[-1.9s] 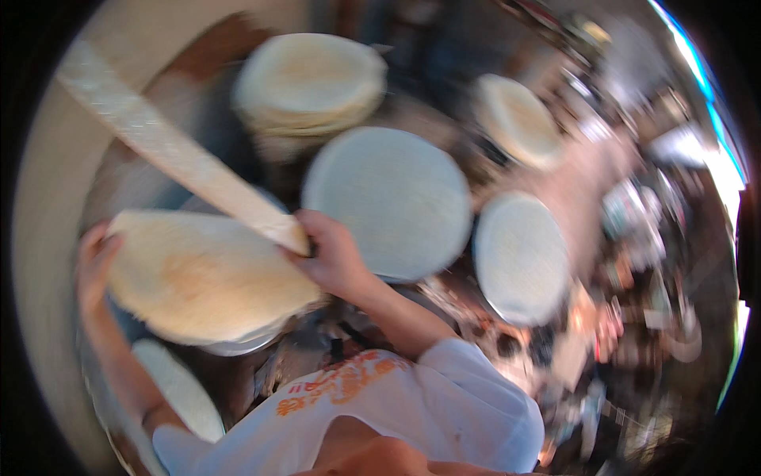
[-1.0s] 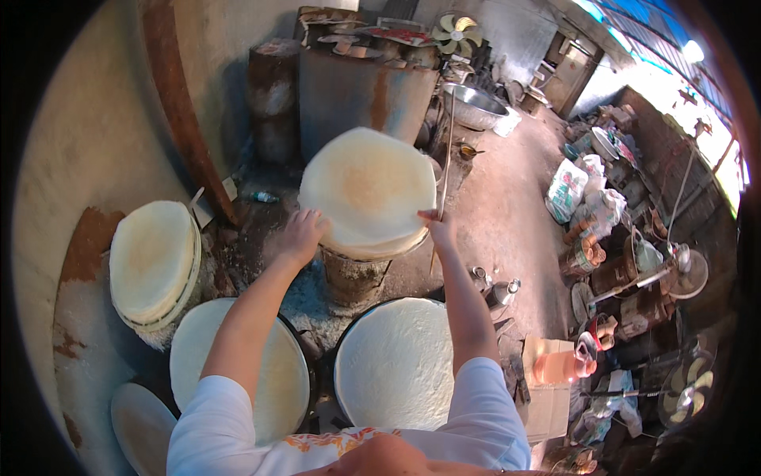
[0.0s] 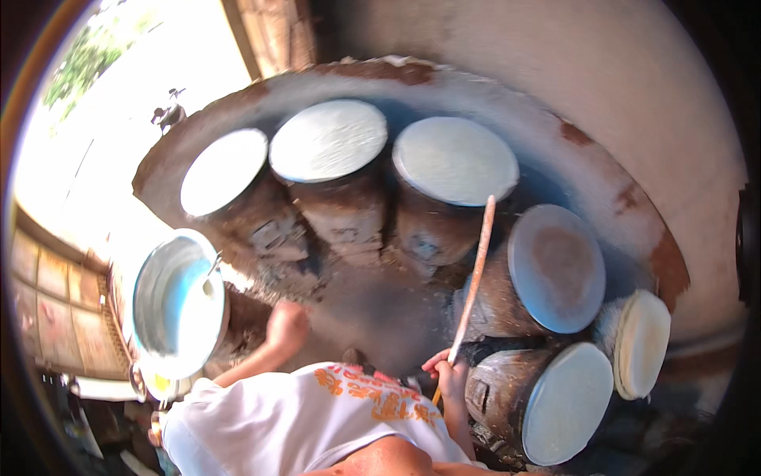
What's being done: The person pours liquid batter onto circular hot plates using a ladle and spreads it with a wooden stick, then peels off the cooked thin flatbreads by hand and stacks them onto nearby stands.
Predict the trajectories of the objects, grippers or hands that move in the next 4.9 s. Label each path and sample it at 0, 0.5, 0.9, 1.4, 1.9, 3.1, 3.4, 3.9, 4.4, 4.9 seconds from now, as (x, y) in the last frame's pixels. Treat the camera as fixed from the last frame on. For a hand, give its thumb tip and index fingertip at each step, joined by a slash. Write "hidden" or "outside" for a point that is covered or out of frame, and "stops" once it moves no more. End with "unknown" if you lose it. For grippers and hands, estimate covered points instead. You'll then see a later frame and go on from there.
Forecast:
long flat wooden spreader: (472, 286) (224, 253) (200, 269) (212, 289) (191, 277) (291, 250) (476, 282) (544, 325) (577, 291) (580, 299)
metal ladle: (212, 274) (204, 284) (202, 310) (206, 294) (155, 271) (198, 205) (504, 220) (588, 294) (585, 255) (581, 230)
left hand: (302, 319)/(306, 317) (228, 271)/(226, 272) (214, 324)/(208, 315) (218, 299)/(216, 298) (167, 277)/(166, 291) (204, 220)/(219, 198) (495, 213)/(473, 220) (575, 291)/(581, 287) (563, 256)/(579, 252) (554, 234)/(570, 229)
right hand: (439, 362)/(432, 362) (266, 259)/(256, 243) (214, 270)/(218, 271) (225, 294)/(226, 290) (208, 289)/(204, 279) (299, 302)/(298, 280) (426, 344)/(443, 334) (518, 328)/(529, 330) (538, 311)/(552, 306) (541, 316)/(552, 310)

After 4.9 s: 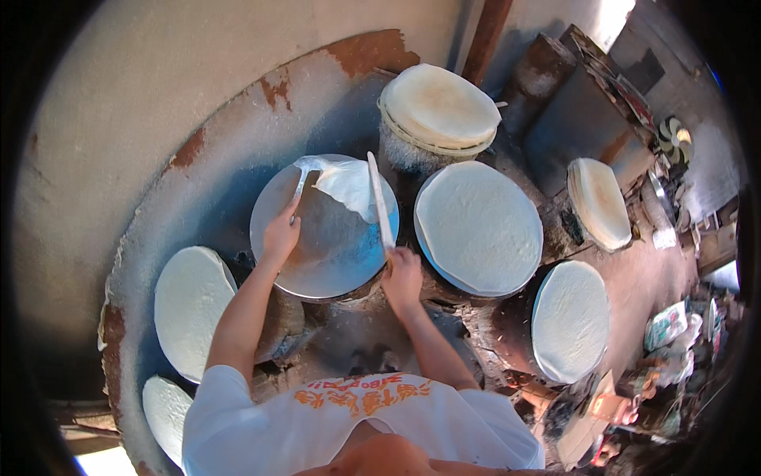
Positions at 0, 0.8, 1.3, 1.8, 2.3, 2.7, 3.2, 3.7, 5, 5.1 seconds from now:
long flat wooden spreader: (380, 208) (335, 205) (316, 198) (309, 204) (309, 228) (324, 232) (333, 241) (328, 254) (358, 268) (344, 289)
metal ladle: (300, 190) (254, 231) (245, 245) (251, 253) (244, 271) (253, 293) (301, 309) (234, 290) stops
left hand: (298, 219)/(297, 195) (252, 246)/(254, 238) (256, 269)/(247, 250) (277, 269)/(252, 259) (278, 290)/(248, 283) (287, 313)/(260, 304) (330, 327)/(303, 314) (265, 331)/(241, 300) (263, 343)/(241, 307) (261, 340)/(240, 304)
right hand: (385, 265)/(383, 249) (358, 251)/(351, 239) (359, 227)/(346, 218) (362, 215)/(347, 213) (368, 221)/(353, 219) (380, 215)/(368, 213) (394, 223)/(378, 220) (370, 296)/(363, 281) (376, 286)/(375, 281) (371, 295)/(369, 290)

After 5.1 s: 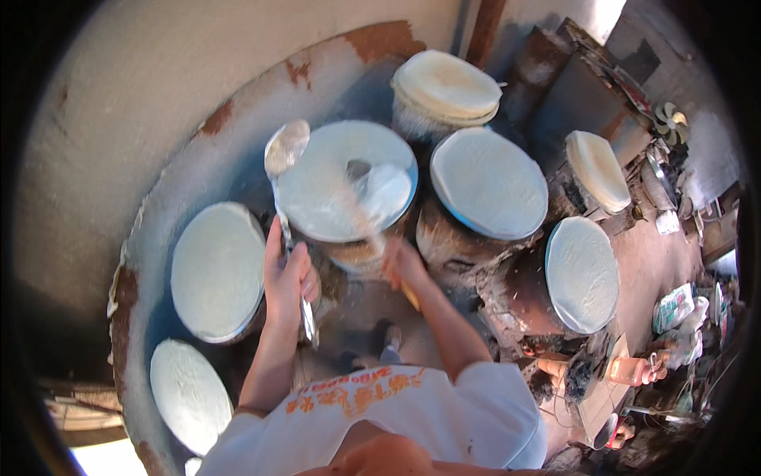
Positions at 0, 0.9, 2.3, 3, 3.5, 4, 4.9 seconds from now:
long flat wooden spreader: (371, 236) (409, 170) (399, 179) (403, 258) outside hidden hidden
metal ladle: (279, 205) (394, 139) (391, 169) outside outside hidden hidden
left hand: (302, 248)/(282, 219) (374, 203)/(354, 182) (343, 208)/(341, 224) outside outside (342, 470)/(337, 463) (569, 424)/(571, 416)
right hand: (397, 240)/(395, 237) (426, 211)/(426, 199) (411, 224)/(408, 211) (427, 256)/(420, 248) outside (352, 458)/(361, 459) (632, 438)/(632, 431)

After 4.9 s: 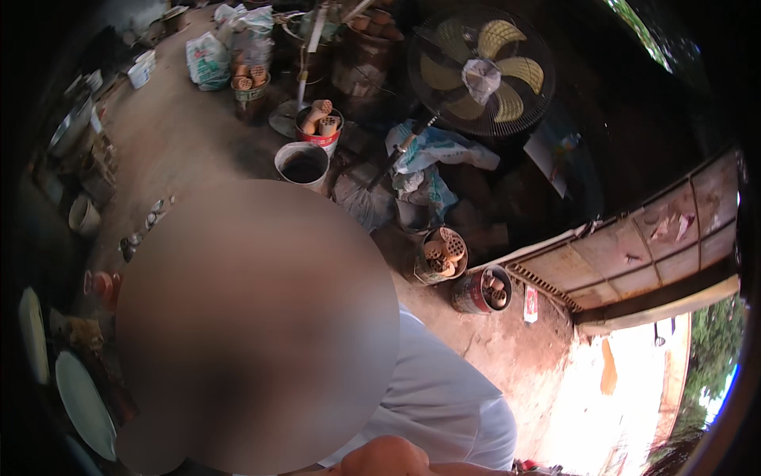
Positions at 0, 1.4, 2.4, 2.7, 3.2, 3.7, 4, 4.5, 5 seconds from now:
left hand: (191, 409)/(184, 401) (415, 129)/(415, 120) (423, 140)/(418, 129) (424, 141)/(421, 128) (423, 137)/(410, 126) (399, 265)/(400, 269) (363, 365)/(360, 368) outside outside
right hand: (147, 347)/(143, 341) (422, 272)/(420, 270) (424, 284)/(420, 283) (400, 306)/(397, 305) (361, 360)/(360, 358) (355, 311)/(354, 313) (304, 368)/(306, 370) outside outside

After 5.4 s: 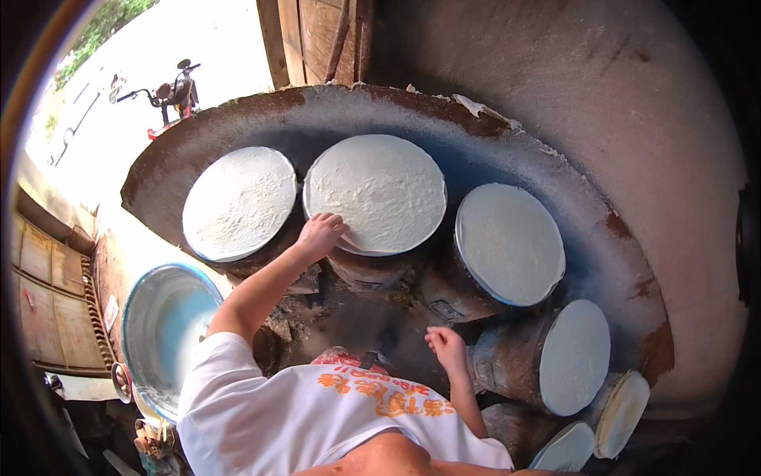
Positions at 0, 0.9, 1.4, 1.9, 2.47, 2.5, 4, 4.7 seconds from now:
thin round flatbread: (375, 194) (397, 173) (400, 165) (397, 186) stops
thin round flatbread: (510, 243) (510, 243) (510, 243) (510, 243) (511, 239) (508, 240) (551, 253) (562, 459)
left hand: (337, 238)/(347, 229) (355, 187)/(357, 181) (364, 146)/(368, 143) (337, 257)/(337, 233) (473, 198)/(478, 179) (472, 196)/(475, 178) (467, 200)/(470, 199) (612, 425)/(612, 420)
right hand: (432, 334)/(428, 330) (451, 269)/(445, 266) (447, 249)/(443, 245) (437, 275)/(432, 272) (553, 259)/(559, 253) (551, 256)/(558, 249) (592, 277)/(594, 274) outside

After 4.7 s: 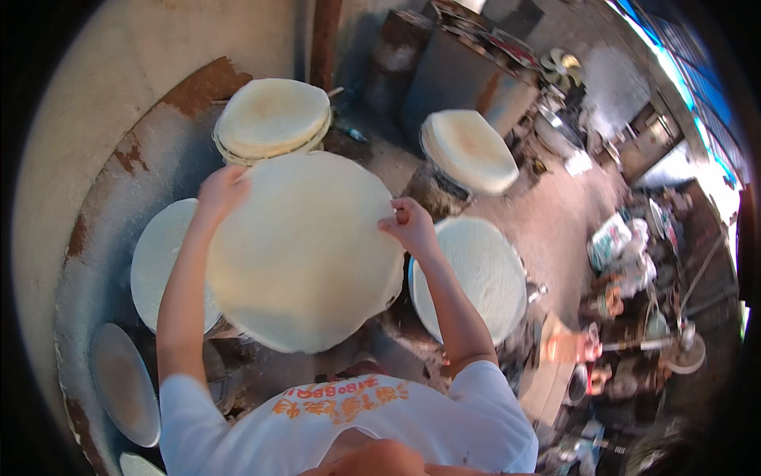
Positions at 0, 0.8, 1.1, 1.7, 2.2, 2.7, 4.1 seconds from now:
thin round flatbread: (304, 250) (330, 224) (328, 231) (328, 256) hidden hidden hidden
thin round flatbread: hidden hidden (326, 193) (328, 253) (324, 228) (330, 207) (261, 125)
left hand: (247, 187)/(244, 185) (291, 172)/(283, 175) (278, 195)/(276, 191) (271, 259)/(281, 244) (289, 284)/(297, 276) (307, 237)/(305, 230) (219, 128)/(218, 139)
right hand: (381, 228)/(388, 214) (377, 194)/(380, 193) (391, 205)/(396, 199) (418, 248)/(420, 238) (422, 248)/(422, 246) (431, 288)/(431, 286) (418, 262)/(417, 261)

